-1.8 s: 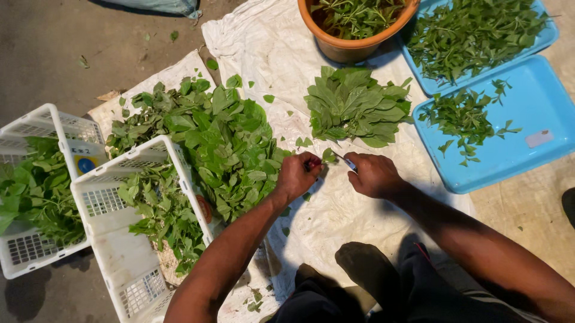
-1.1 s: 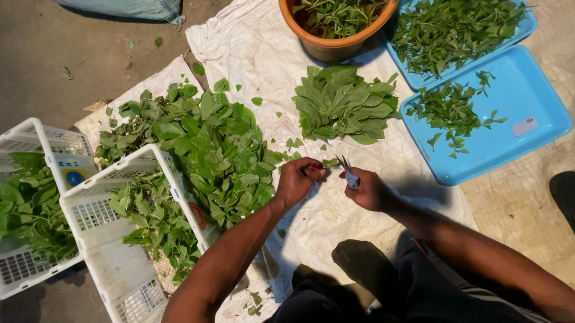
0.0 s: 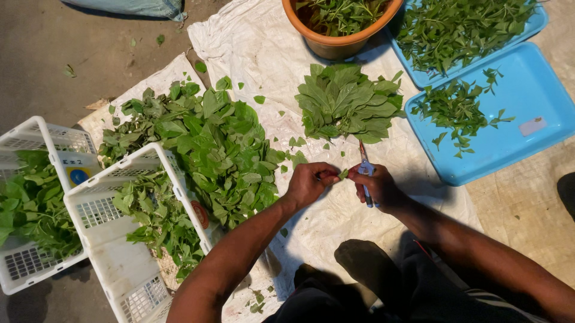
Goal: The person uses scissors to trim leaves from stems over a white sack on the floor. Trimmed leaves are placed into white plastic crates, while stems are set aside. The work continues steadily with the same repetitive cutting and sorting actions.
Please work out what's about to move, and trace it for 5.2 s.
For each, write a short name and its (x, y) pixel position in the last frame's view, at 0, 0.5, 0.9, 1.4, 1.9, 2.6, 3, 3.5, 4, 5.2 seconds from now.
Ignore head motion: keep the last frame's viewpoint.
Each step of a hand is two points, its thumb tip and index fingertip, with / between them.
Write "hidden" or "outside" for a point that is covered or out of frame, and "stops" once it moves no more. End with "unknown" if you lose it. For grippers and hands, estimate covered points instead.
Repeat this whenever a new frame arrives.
blue-handled scissors: (366, 168) (460, 144) (401, 153) (359, 162) (332, 170) (295, 179) (290, 176) (287, 177) (285, 173) (314, 150)
leafy green stem: hidden hidden (325, 133) (318, 145) (308, 138) (269, 157) (268, 163) (265, 169) (263, 176) (296, 166)
left hand: (337, 180)/(338, 173) (308, 144)/(306, 138) (316, 145)/(314, 144) (307, 163)/(308, 157) (298, 163)/(297, 158) (261, 175)/(258, 172) (261, 180)/(257, 177) (255, 183)/(253, 180) (254, 189)/(253, 185) (292, 191)/(295, 183)
right hand: (351, 175)/(349, 176) (448, 133)/(441, 135) (385, 158)/(381, 157) (344, 170)/(343, 165) (319, 183)/(317, 175) (288, 194)/(290, 191) (281, 190)/(287, 192) (287, 194)/(287, 182) (294, 185)/(285, 173) (302, 165)/(305, 165)

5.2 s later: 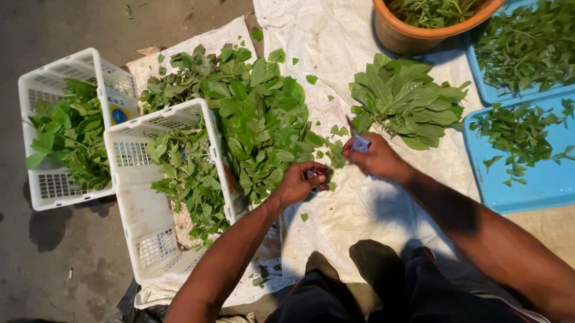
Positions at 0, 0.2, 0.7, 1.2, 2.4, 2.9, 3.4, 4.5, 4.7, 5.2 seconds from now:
blue-handled scissors: (359, 142) (445, 62) (424, 133) (394, 147) (315, 162) (317, 155) (310, 160) (338, 163) (348, 163) (477, 29)
leafy green stem: hidden hidden (364, 131) (361, 125) (284, 141) (291, 148) (296, 158) (318, 169) (329, 171) hidden
left hand: (323, 179)/(327, 171) (331, 166)/(332, 159) (348, 142)/(347, 136) (346, 139)/(344, 136) (281, 160)/(280, 156) (283, 161)/(282, 156) (286, 168)/(287, 162) (316, 176)/(320, 175) (331, 180)/(333, 179) (331, 157)/(330, 155)
right hand: (344, 154)/(346, 155) (419, 67)/(417, 65) (401, 139)/(400, 134) (377, 153)/(377, 147) (314, 180)/(315, 168) (320, 174)/(322, 164) (321, 178)/(314, 159) (323, 175)/(323, 167) (332, 172)/(336, 171) (443, 24)/(448, 28)

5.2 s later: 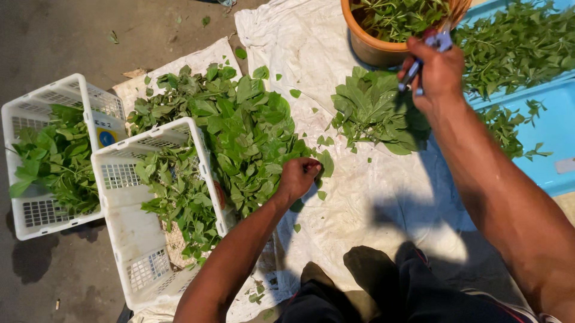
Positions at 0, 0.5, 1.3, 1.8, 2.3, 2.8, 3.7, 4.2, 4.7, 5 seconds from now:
blue-handled scissors: (440, 41) (396, 143) (329, 152) (336, 154) (343, 156) (451, 104) (405, 143) (358, 164) (301, 159) (304, 159)
leafy green stem: hidden (346, 125) (306, 148) (303, 155) (320, 162) hidden hidden hidden hidden hidden
leafy green stem: hidden hidden hidden hidden hidden hidden (370, 118) (318, 122) (274, 147) (269, 148)
left hand: (319, 167)/(317, 165) (340, 135)/(335, 134) (296, 162)/(293, 161) (294, 167)/(292, 162) (324, 171)/(325, 170) (342, 170)/(341, 166) (360, 134)/(359, 135) (317, 147)/(316, 145) (275, 168)/(278, 168) (272, 173)/(271, 173)
right hand: (410, 38)/(415, 42) (377, 152)/(378, 147) (328, 167)/(333, 157) (328, 167)/(326, 158) (326, 166)/(325, 162) (430, 102)/(427, 101) (384, 148)/(387, 144) (347, 175)/(350, 166) (299, 169)/(296, 154) (298, 167)/(305, 160)

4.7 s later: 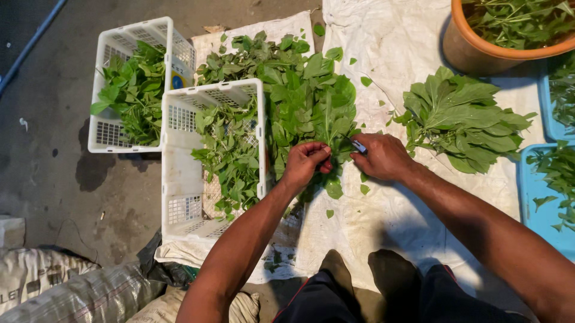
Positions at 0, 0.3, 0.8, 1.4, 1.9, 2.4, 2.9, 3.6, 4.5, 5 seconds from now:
blue-handled scissors: (358, 146) (360, 147) (356, 140) (381, 113) (373, 132) (350, 169) (342, 153) (361, 141) (361, 152) (362, 154)
leafy green stem: (332, 128) (328, 128) (329, 131) (337, 135) (336, 133) (331, 135) (334, 137) (329, 143) (331, 149) (332, 153)
left hand: (328, 149)/(330, 150) (323, 153)/(322, 153) (321, 158)/(320, 157) (324, 158)/(323, 155) (316, 149)/(313, 149) (307, 147)/(298, 141) (311, 150)/(304, 144) (310, 155)/(303, 148) (312, 163)/(309, 154) (313, 168)/(313, 159)
right hand: (354, 156)/(354, 140) (352, 154)/(360, 149) (354, 149)/(352, 133) (361, 122)/(360, 118) (359, 145)/(357, 137) (342, 184)/(340, 176) (333, 166)/(333, 163) (366, 155)/(364, 149) (366, 168)/(362, 154) (364, 167)/(362, 156)

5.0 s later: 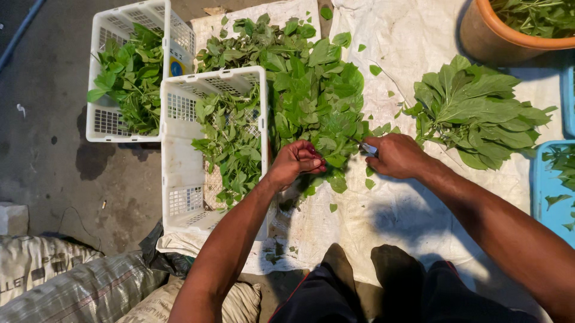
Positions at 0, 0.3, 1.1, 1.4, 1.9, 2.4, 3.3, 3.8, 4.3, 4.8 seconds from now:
blue-handled scissors: (369, 149) (368, 155) (374, 153) (394, 145) (404, 144) (401, 153) (394, 148) (509, 84) (450, 128) (452, 122)
leafy green stem: (337, 147) (342, 144) (349, 135) (364, 137) (377, 146) (368, 135) (362, 135) hidden hidden hidden
left hand: (317, 162)/(317, 152) (325, 159)/(324, 150) (336, 145)/(331, 138) (356, 148)/(352, 141) (369, 156)/(374, 143) (365, 137)/(364, 132) (358, 138)/(354, 133) (388, 148)/(387, 135) (389, 156)/(389, 154) (390, 158)/(388, 156)
right hand: (370, 162)/(369, 150) (362, 167)/(359, 159) (356, 164)/(353, 160) (373, 148)/(372, 145) (384, 151)/(386, 152) (385, 163)/(385, 152) (379, 153)/(378, 147) (481, 81)/(478, 80) (429, 126)/(438, 136) (435, 116)/(443, 133)

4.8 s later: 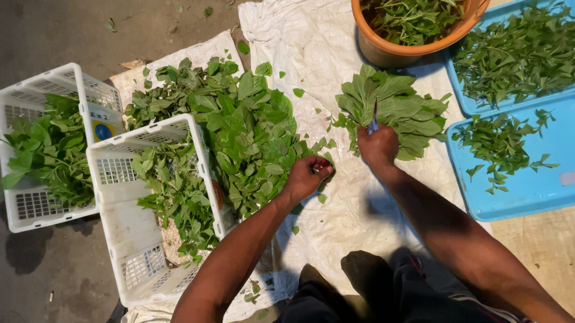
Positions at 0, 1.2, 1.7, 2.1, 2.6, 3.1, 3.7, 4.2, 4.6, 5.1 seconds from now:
blue-handled scissors: (373, 127) (347, 175) (314, 166) (309, 163) (304, 171) (315, 162) (314, 168) (310, 172) (322, 169) (422, 79)
leafy green stem: (361, 117) (315, 143) (292, 158) (287, 162) (282, 161) (283, 161) (288, 165) (289, 165) (300, 163) hidden
left hand: (331, 170)/(330, 168) (317, 167)/(318, 162) (281, 176)/(281, 170) (277, 180)/(277, 173) (275, 181)/(277, 176) (274, 185)/(275, 180) (279, 186)/(283, 186) (282, 188)/(287, 189) (300, 174)/(303, 171) (321, 176)/(323, 170)
right hand: (358, 124)/(369, 137) (328, 179)/(331, 168) (313, 184)/(316, 164) (316, 176)/(316, 168) (314, 185)/(312, 174) (324, 175)/(315, 162) (323, 179)/(315, 168) (317, 180)/(316, 174) (308, 179)/(307, 180) (393, 81)/(393, 81)

